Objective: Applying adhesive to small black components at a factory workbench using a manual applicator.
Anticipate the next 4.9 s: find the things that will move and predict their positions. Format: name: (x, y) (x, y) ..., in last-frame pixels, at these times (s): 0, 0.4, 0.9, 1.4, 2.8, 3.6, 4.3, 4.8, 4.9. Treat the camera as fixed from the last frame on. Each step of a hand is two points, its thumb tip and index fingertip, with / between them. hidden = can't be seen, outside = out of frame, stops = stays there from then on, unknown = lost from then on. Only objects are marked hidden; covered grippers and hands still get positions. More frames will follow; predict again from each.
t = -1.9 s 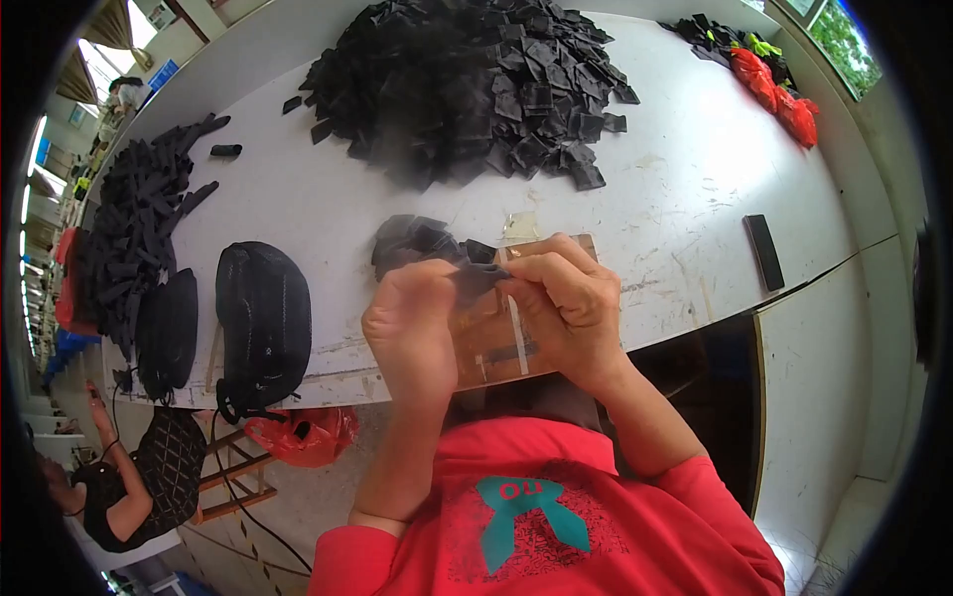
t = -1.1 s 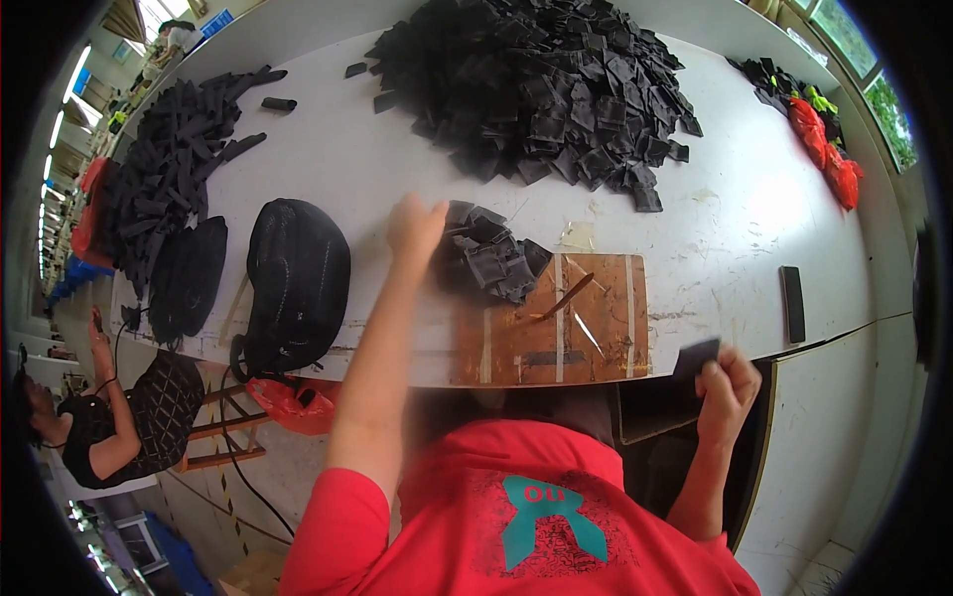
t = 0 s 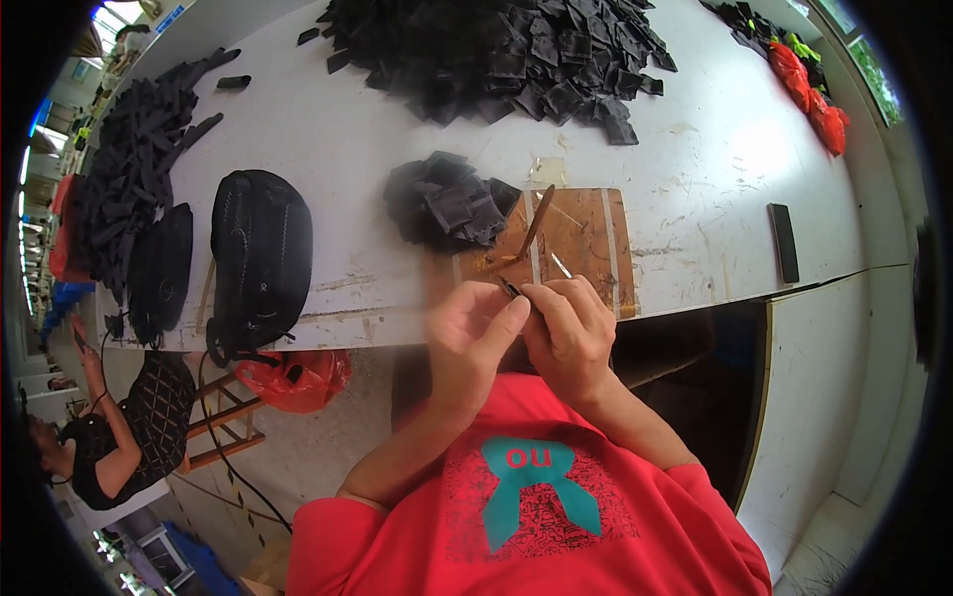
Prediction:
small black fabric piece: (512, 291) (514, 292) (518, 288) (531, 238) (515, 207) (543, 202) hidden hidden hidden
small black fabric piece: hidden hidden hidden hidden hidden hidden (397, 162) (480, 303) (473, 305)
left hand: (519, 305)/(512, 304) (511, 302)/(512, 296) (503, 298)/(493, 270) (484, 218)/(524, 179) (531, 202)/(531, 182) (524, 209)/(533, 190) (378, 167)/(377, 162) (401, 267)/(400, 260) (412, 296)/(412, 289)
right hand: (529, 301)/(531, 288) (524, 328)/(529, 290) (527, 283)/(530, 276) (562, 167)/(548, 217) (544, 230)/(552, 201) (552, 219)/(559, 204) (628, 355)/(638, 358) (487, 297)/(498, 276) (481, 305)/(490, 287)

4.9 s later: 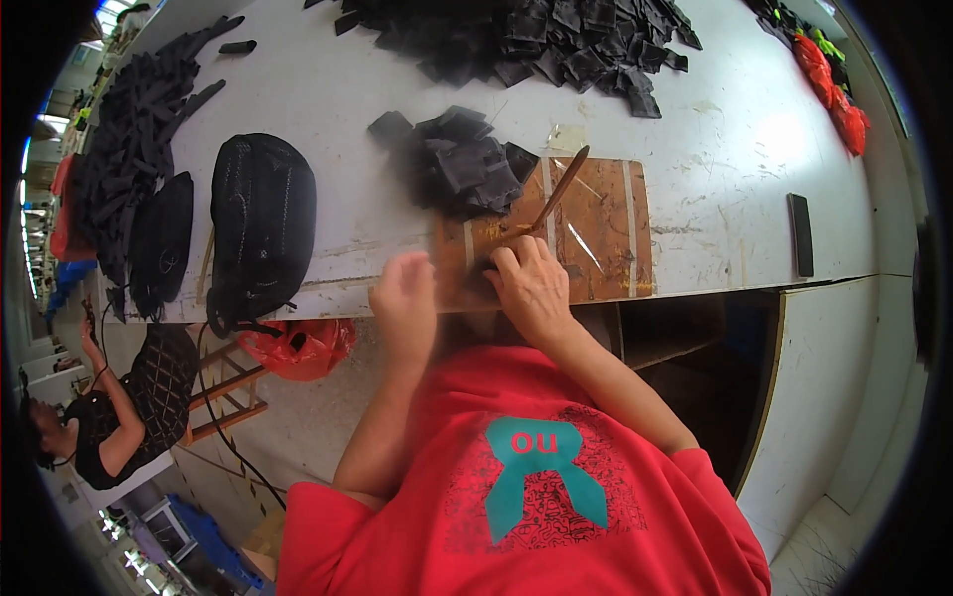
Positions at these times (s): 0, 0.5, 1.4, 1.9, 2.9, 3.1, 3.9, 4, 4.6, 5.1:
small black fabric piece: (482, 277) (513, 300) (504, 250) (519, 255) (544, 177) (535, 186) (529, 155) (530, 164) (634, 152) hidden
left hand: (418, 266)/(419, 258) (497, 290)/(499, 287) (495, 272)/(490, 265) (491, 260)/(492, 239) (524, 180)/(528, 169) (500, 193)/(499, 163) (452, 141)/(470, 130) (463, 154)/(480, 144) (464, 148)/(459, 142) (375, 136)/(372, 136)
right hand: (490, 277)/(500, 259) (529, 280)/(521, 270) (523, 273)/(524, 260) (535, 255)/(529, 279) (564, 148)/(565, 193) (557, 148)/(554, 191) (554, 192)/(578, 161) (566, 189)/(582, 171) (645, 175)/(648, 170) (654, 334)/(661, 335)

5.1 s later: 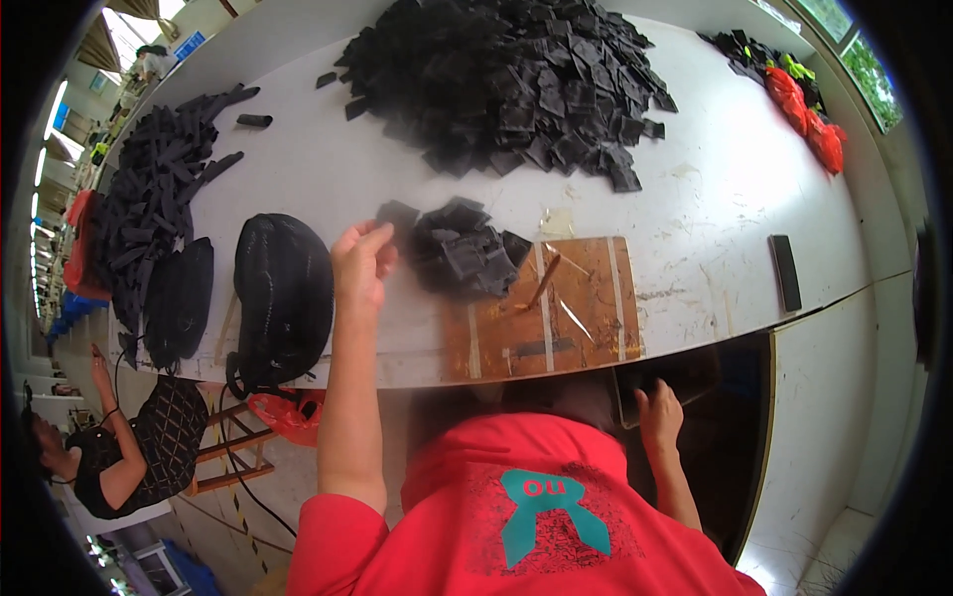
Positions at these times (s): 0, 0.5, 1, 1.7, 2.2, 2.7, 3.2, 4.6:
small black fabric piece: (396, 219) (574, 347) (551, 350) (538, 334) (537, 337) (549, 341) (546, 281) (520, 268)
left hand: (384, 224)/(381, 222) (523, 340)/(538, 337) (543, 356)/(544, 352) (541, 350)/(536, 341) (523, 353)/(519, 327) (516, 313)/(536, 291) (509, 272)/(524, 252) (495, 266)/(495, 253)
right hand: (649, 388)/(655, 388) (586, 325)/(577, 338) (556, 335)/(554, 339) (546, 346)/(550, 337) (552, 331)/(556, 330) (575, 280)/(557, 317) (555, 231)/(555, 275) (547, 274)/(560, 266)

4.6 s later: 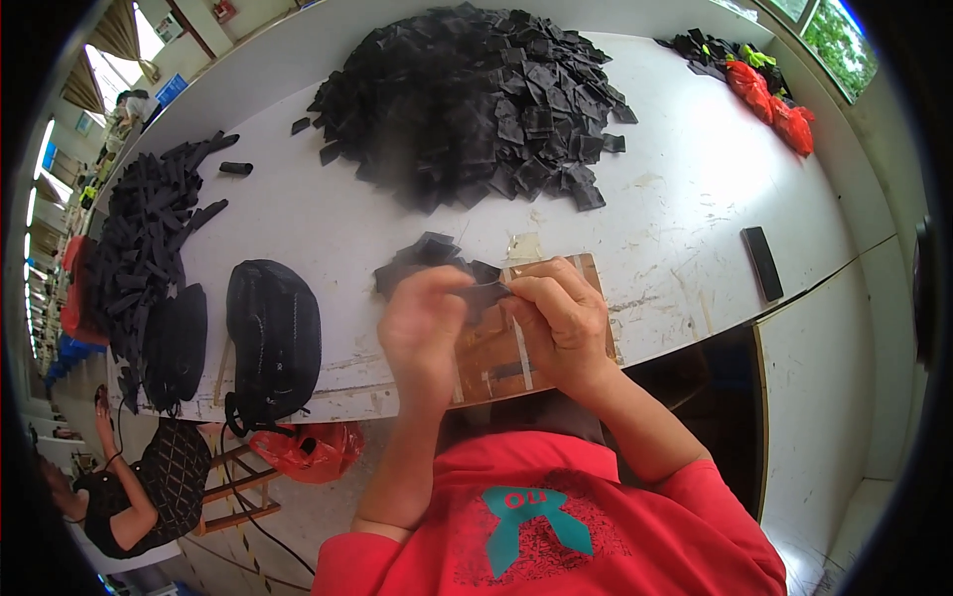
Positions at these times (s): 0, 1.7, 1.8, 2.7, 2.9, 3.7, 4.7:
small black fabric piece: (481, 295) (600, 351) (616, 352) hidden hidden hidden hidden
small black fabric piece: hidden hidden hidden (382, 287) (430, 324) (448, 332) (476, 350)
left hand: (458, 295)/(458, 283) (439, 305)/(439, 302) (423, 288)/(424, 283) (369, 286)/(364, 285) (401, 321)/(397, 318) (425, 344)/(423, 345) (464, 361)/(455, 341)
right hand: (508, 298)/(518, 290) (610, 355)/(613, 353) (630, 359)/(631, 357) (457, 381)/(461, 368) (428, 348)/(438, 338) (467, 354)/(469, 333) (495, 342)/(489, 340)

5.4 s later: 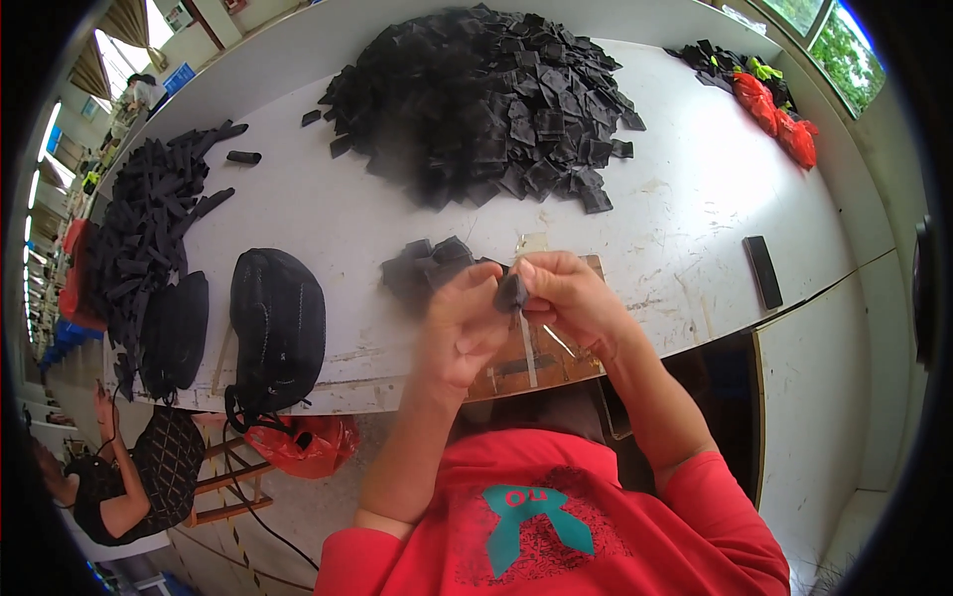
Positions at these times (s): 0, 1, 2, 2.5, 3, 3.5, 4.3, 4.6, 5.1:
small black fabric piece: hidden hidden (361, 275) (492, 355) (492, 359) (487, 346) (487, 342) (492, 339) (502, 353)
left hand: (481, 282)/(495, 269) (463, 293)/(466, 284) (351, 276)/(345, 282) (445, 351)/(446, 348) (476, 356)/(477, 354) (487, 358)/(487, 354) (483, 354)/(481, 348) (479, 353)/(478, 349) (488, 356)/(486, 346)
right hand: (516, 262)/(517, 294) (512, 298)/(520, 291) (604, 401)/(613, 405) (498, 364)/(500, 357) (499, 382)/(505, 350) (508, 357)/(505, 351) (500, 360)/(499, 349) (498, 356)/(498, 347) (521, 344)/(516, 351)

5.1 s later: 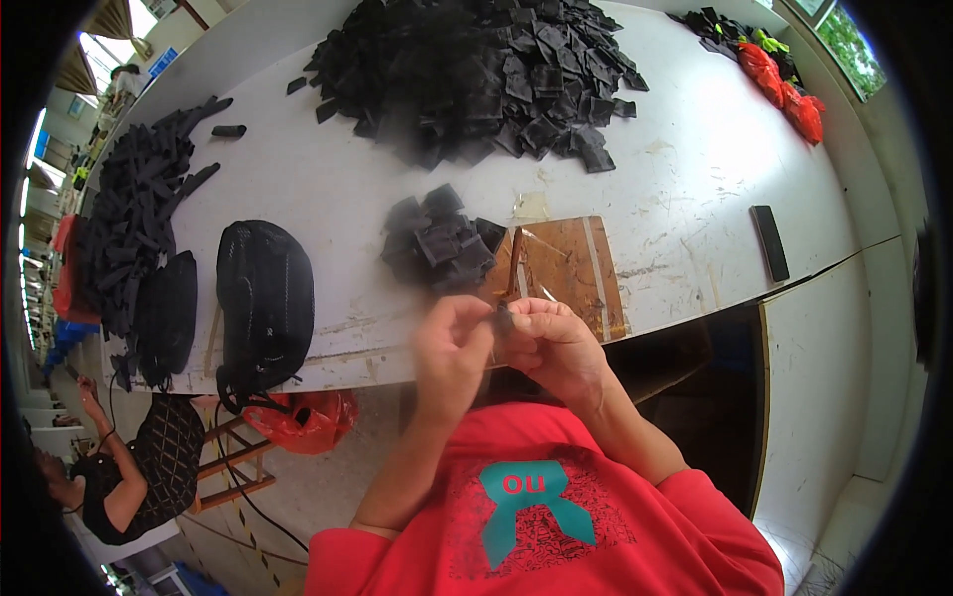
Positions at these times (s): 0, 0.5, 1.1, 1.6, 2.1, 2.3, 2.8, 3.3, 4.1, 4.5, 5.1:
small black fabric piece: (502, 319) (488, 313) (513, 256) (495, 253) (499, 251) (492, 251) (500, 242) (665, 316) hidden hidden hidden
small black fabric piece: hidden hidden hidden hidden hidden hidden hidden (409, 216) (450, 284) (443, 300) (430, 289)
left hand: (487, 322)/(485, 311) (454, 272)/(472, 251) (491, 270)/(497, 240) (476, 238)/(484, 220) (475, 252)/(475, 233) (490, 257)/(492, 239) (476, 249)/(486, 254) (401, 214)/(389, 212) (405, 299)/(408, 290) (420, 290)/(419, 288) (417, 287)/(416, 285)
right hand: (523, 309)/(517, 316) (512, 251)/(514, 274) (517, 235)/(515, 263) (501, 280)/(524, 231) (516, 262)/(526, 252) (520, 262)/(529, 249) (528, 255)/(532, 244) (672, 319)/(677, 338) (455, 290)/(455, 283) (451, 302)/(449, 292) (439, 288)/(441, 279)

